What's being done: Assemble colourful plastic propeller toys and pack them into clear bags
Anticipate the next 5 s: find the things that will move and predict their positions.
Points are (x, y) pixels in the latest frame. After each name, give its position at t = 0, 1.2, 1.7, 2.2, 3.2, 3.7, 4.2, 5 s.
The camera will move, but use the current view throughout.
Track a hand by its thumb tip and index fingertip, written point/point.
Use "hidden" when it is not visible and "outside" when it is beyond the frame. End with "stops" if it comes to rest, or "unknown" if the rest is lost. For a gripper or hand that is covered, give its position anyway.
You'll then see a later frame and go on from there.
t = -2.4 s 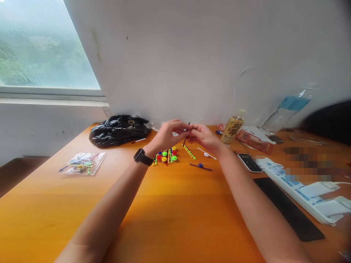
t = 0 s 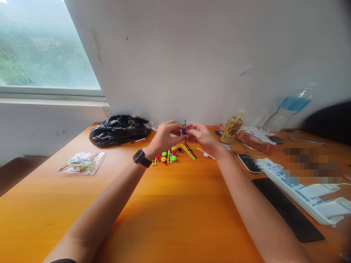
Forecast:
blue plastic toy stick: (185, 133) hidden (192, 151) (192, 152) (192, 152) hidden hidden hidden
white plastic toy stick: (206, 154) hidden hidden hidden (188, 137) hidden hidden hidden
green and yellow toy sticks: (189, 152) (189, 152) (189, 152) (189, 152) (189, 152) (187, 153) (183, 153) (182, 155)
left hand: (187, 135)/(187, 130) (181, 145)/(181, 144) (182, 161)/(184, 159) (181, 155)/(183, 153) (185, 154)/(184, 152) (181, 164)/(184, 163) (182, 159)/(183, 151) (179, 156)/(179, 149)
right hand: (185, 132)/(184, 131) (184, 141)/(180, 141) (191, 146)/(188, 144) unknown

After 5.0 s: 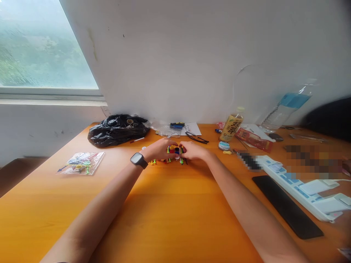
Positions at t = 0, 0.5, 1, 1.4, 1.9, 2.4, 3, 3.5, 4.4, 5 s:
left hand: (179, 155)/(179, 147) (146, 148)/(149, 141) (103, 163)/(99, 152) (137, 169)/(133, 149) (148, 162)/(146, 141) (147, 161)/(146, 142) (149, 162)/(145, 141) (149, 161)/(144, 141) (150, 160)/(149, 142) (172, 164)/(174, 150)
right hand: (180, 155)/(180, 150) (185, 155)/(184, 150) (186, 176)/(186, 161) (179, 174)/(184, 156) (176, 167)/(181, 149) (175, 168)/(179, 150) (175, 169)/(177, 150) (175, 169)/(177, 148) (175, 164)/(175, 150) (174, 166)/(174, 152)

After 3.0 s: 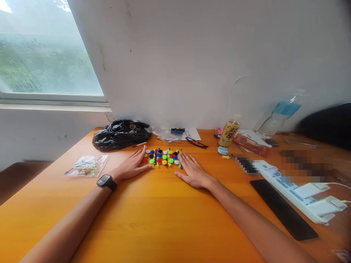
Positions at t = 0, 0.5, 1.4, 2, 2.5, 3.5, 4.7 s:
clear plastic bag: (87, 166) (87, 166) (87, 166) (87, 166) (87, 166) (87, 166) (110, 171)
left hand: (151, 166)/(147, 146) (151, 165)/(147, 146) (152, 164)/(151, 147) (174, 168)/(175, 154) (176, 169)/(178, 157) (177, 170)/(177, 151) (121, 169)/(112, 156)
right hand: (176, 173)/(178, 154) (176, 173)/(178, 153) (176, 168)/(176, 155) (175, 170)/(175, 156) (177, 168)/(176, 158) (176, 169)/(177, 153) (178, 170)/(175, 163)

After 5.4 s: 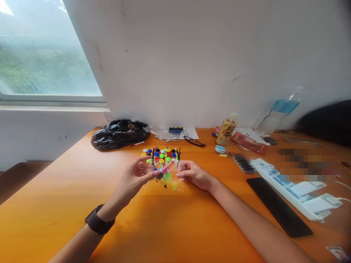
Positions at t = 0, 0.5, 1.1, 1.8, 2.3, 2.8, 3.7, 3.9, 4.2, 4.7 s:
clear plastic bag: (169, 175) (184, 182) (201, 144) hidden hidden hidden hidden hidden hidden hidden
yellow plastic toy stick: hidden hidden (200, 182) (200, 182) (191, 179) (193, 159) (189, 140) (185, 141) (186, 141) hidden
left hand: (158, 171)/(152, 159) (182, 166)/(177, 158) (201, 142)/(200, 137) unknown
right hand: (177, 176)/(183, 174) (196, 178)/(196, 177) (209, 145)/(199, 158) (194, 158)/(193, 158) (193, 185)/(191, 179) (196, 163)/(195, 161) (188, 138)/(188, 139) (184, 142)/(185, 142) (186, 146)/(187, 145) (188, 149)/(189, 149)

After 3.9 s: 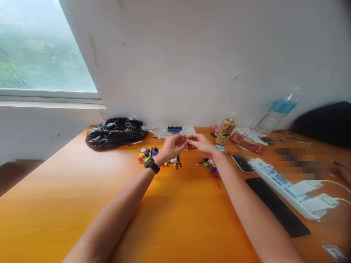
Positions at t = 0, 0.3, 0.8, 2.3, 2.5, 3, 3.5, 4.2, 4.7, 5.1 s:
yellow plastic toy stick: (186, 141) (187, 141) hidden (195, 154) stops
black plastic toy stick: hidden hidden hidden (189, 136) (188, 135) (189, 143) (198, 152) (199, 152) stops
green plastic toy stick: (205, 164) (205, 164) (205, 164) (205, 164) (205, 164) (205, 164) (205, 164) (199, 154) (192, 141) (189, 142)
left hand: (188, 144)/(188, 140) (190, 147)/(188, 142) (192, 150)/(191, 151) (189, 137)/(190, 133) (188, 138)/(189, 135) (188, 144)/(188, 141) (191, 166)/(191, 164) (184, 158)/(184, 153) (189, 147)/(191, 143) (190, 144)/(191, 142)
right hand: (184, 142)/(185, 142) (186, 146)/(186, 144) (188, 149)/(189, 149) (189, 134)/(187, 134) (187, 134)/(186, 134) (187, 142)/(186, 141) (200, 151)/(198, 148) (201, 156)/(204, 154) (189, 146)/(195, 145) (187, 143)/(188, 140)

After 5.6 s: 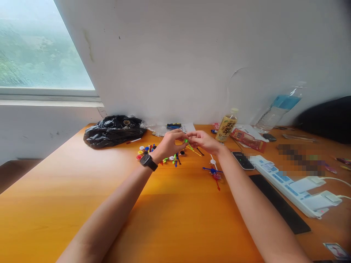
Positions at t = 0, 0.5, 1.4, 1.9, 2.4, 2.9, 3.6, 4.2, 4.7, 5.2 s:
green plastic toy stick: (186, 142) (187, 143) (195, 148) (195, 149) (195, 149) (195, 149) (195, 149) (195, 149) (192, 146) (196, 148)
white plastic toy stick: (213, 161) (213, 161) (213, 161) (213, 162) (203, 150) (191, 135) hidden hidden hidden hidden
left hand: (187, 143)/(190, 142) (185, 146)/(189, 144) (191, 166)/(190, 162) (188, 163)/(187, 155) (188, 157)/(188, 149) (191, 140)/(192, 136) (191, 152)/(190, 151) (186, 151)/(187, 153) (186, 152)/(187, 152) (186, 156)/(188, 154)
right hand: (187, 139)/(184, 139) (186, 143)/(187, 143) (194, 148)/(193, 146) (207, 159)/(214, 156) unknown

